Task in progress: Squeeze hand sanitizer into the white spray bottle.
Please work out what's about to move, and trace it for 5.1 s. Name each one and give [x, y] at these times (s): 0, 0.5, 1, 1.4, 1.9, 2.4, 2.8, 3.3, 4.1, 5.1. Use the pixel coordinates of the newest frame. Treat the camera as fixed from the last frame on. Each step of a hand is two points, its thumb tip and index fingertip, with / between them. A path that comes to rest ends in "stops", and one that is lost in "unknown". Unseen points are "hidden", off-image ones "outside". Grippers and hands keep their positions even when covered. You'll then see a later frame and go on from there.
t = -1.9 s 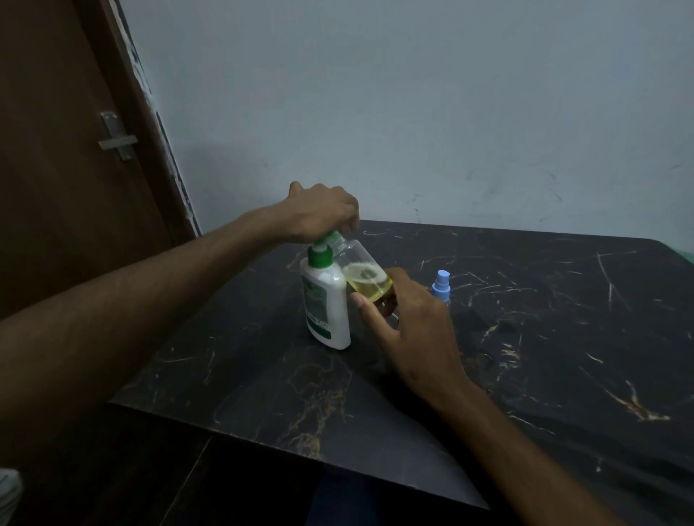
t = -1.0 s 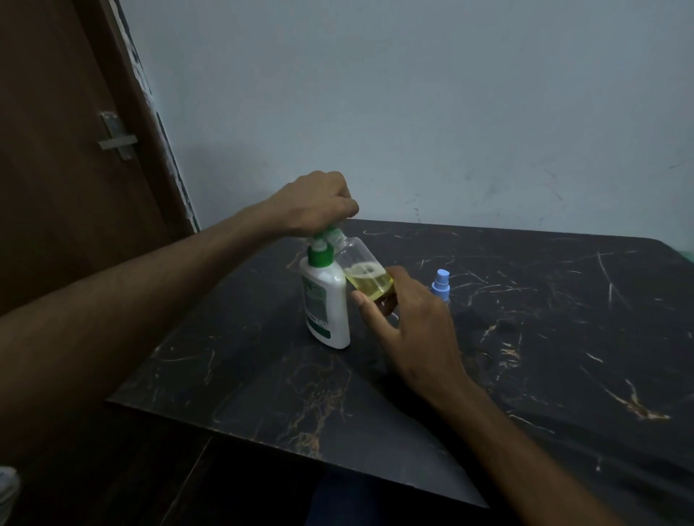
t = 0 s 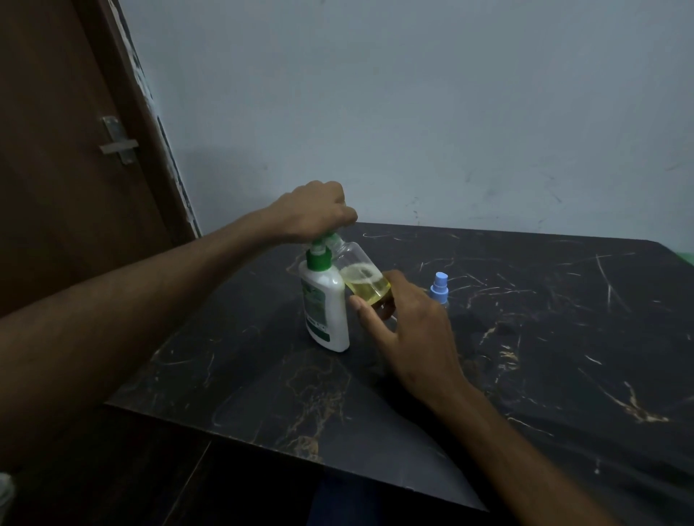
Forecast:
left hand: [354, 215]/[326, 218] [341, 207]/[326, 212] [334, 196]/[322, 197] [329, 177]/[317, 189] [333, 184]/[316, 192] [335, 194]/[322, 188] [324, 199]/[320, 192] stops

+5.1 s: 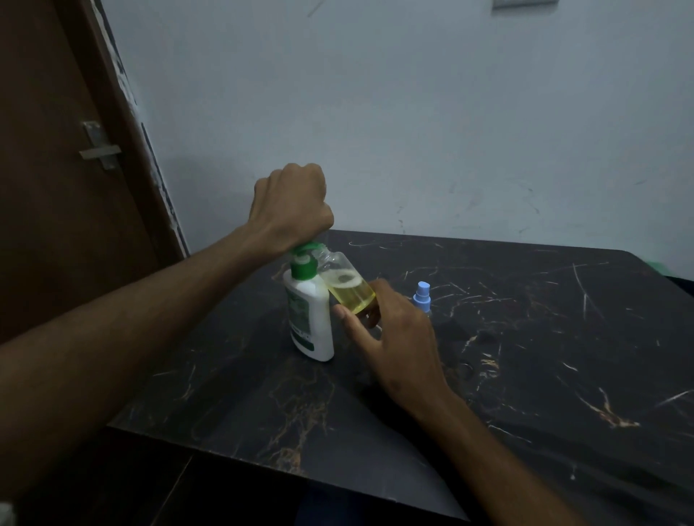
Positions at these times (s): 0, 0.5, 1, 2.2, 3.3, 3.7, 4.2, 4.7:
left hand: [307, 209]/[305, 205] [309, 207]/[304, 205] [313, 202]/[308, 196] [321, 209]/[315, 202] stops

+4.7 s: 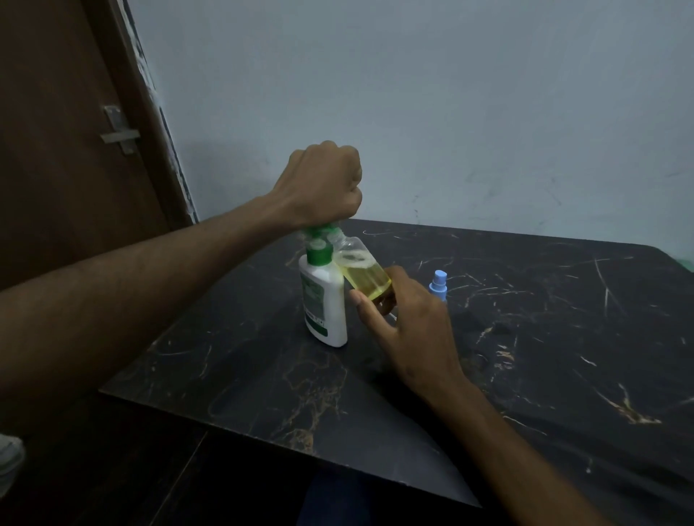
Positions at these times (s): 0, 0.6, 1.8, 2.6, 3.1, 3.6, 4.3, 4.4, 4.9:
left hand: [337, 191]/[331, 189] [339, 196]/[335, 190] [349, 196]/[340, 188] [350, 192]/[340, 186] [349, 191]/[338, 185] [348, 196]/[338, 192] [351, 194]/[342, 188] [351, 195]/[340, 189] [350, 189]/[340, 183]

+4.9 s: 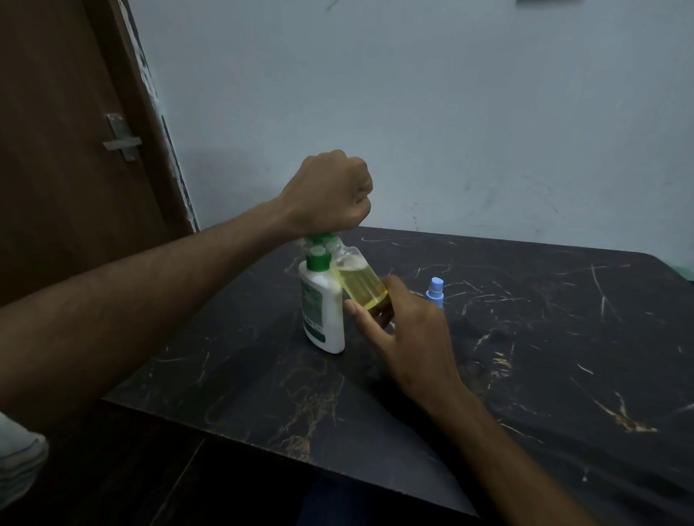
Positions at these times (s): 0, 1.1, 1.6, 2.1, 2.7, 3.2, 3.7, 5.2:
clear spray bottle with yellow liquid: [363, 284] [363, 285] [364, 284] [363, 284] [364, 283] [362, 283] [362, 284] [377, 265]
left hand: [348, 197]/[338, 191] [348, 201]/[338, 196] [349, 203]/[341, 196] [350, 207]/[342, 199] [350, 201]/[339, 195] [347, 207]/[339, 198] [348, 205]/[339, 197] [337, 183]/[326, 178]
right hand: [353, 301]/[370, 292] [353, 300]/[372, 300] [354, 298]/[373, 300] [352, 299]/[372, 303] [353, 299]/[374, 305] [353, 298]/[375, 308] [351, 300]/[372, 304] [369, 281]/[374, 285]

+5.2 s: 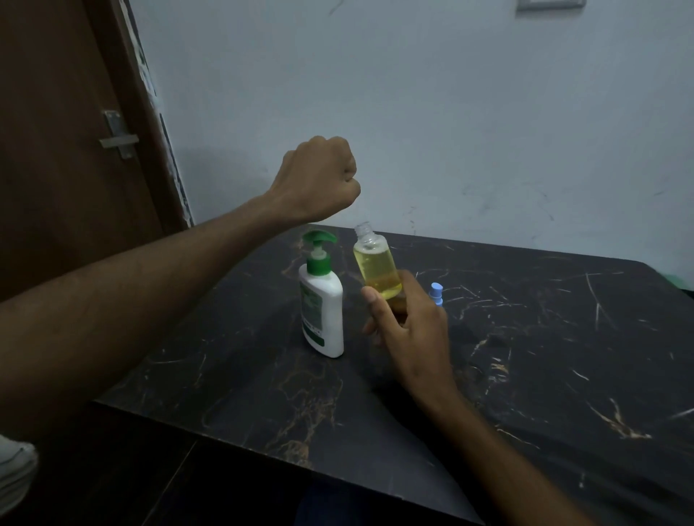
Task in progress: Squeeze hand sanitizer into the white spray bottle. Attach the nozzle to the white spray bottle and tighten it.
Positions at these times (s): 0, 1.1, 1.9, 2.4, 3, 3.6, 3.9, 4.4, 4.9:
clear spray bottle with yellow liquid: [378, 269] [360, 361] [372, 371] [368, 370] [369, 368] [352, 370] [343, 367] [335, 366] [326, 367]
white spray nozzle with tube: hidden [404, 348] [400, 348] [403, 354] [526, 425] [435, 313] [425, 296] [377, 317] [372, 331]
left hand: [340, 186]/[329, 181] [377, 368]/[366, 342] [394, 391]/[385, 353] [392, 389]/[377, 375] [389, 387]/[374, 377] [391, 387]/[368, 380] [391, 386]/[368, 379] [392, 384]/[369, 376] [390, 382]/[378, 362]
right hand: [370, 285]/[375, 289] [435, 388]/[440, 373] [395, 358]/[402, 344] [406, 358]/[411, 352] [529, 450]/[554, 441] [460, 334]/[459, 313] [445, 309]/[447, 287] [390, 325]/[384, 311] [385, 331]/[379, 322]

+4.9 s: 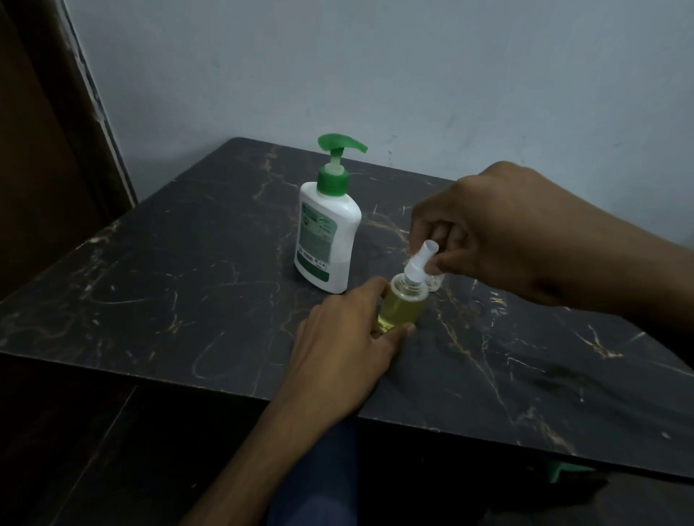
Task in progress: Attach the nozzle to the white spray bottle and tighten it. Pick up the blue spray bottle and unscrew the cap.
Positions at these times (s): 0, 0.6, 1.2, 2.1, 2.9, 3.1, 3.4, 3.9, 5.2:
clear spray bottle with yellow liquid: [401, 304] [404, 307] [408, 309] [424, 309] [559, 290] [549, 283] [556, 276] stops
white spray nozzle with tube: [420, 262] [417, 274] [420, 268] [426, 266] [532, 248] [526, 243] stops
clear spray bottle with blue cap: [436, 281] [436, 281] [436, 281] [436, 281] [436, 281] [436, 281] [436, 281] [443, 246] [412, 314]
left hand: [417, 319]/[400, 299] [417, 319]/[404, 300] [416, 323]/[399, 311] [418, 326]/[405, 312] [444, 361]/[431, 315] [445, 361]/[431, 316] [444, 361]/[430, 313] [446, 358]/[431, 309] [432, 323]/[428, 319]
right hand: [422, 264]/[419, 253] [386, 251]/[448, 251] [408, 274]/[409, 254] [400, 296]/[427, 276] [500, 285]/[515, 260] [496, 280]/[510, 254] [524, 285]/[561, 241] [427, 256]/[457, 224] [425, 341]/[432, 286]

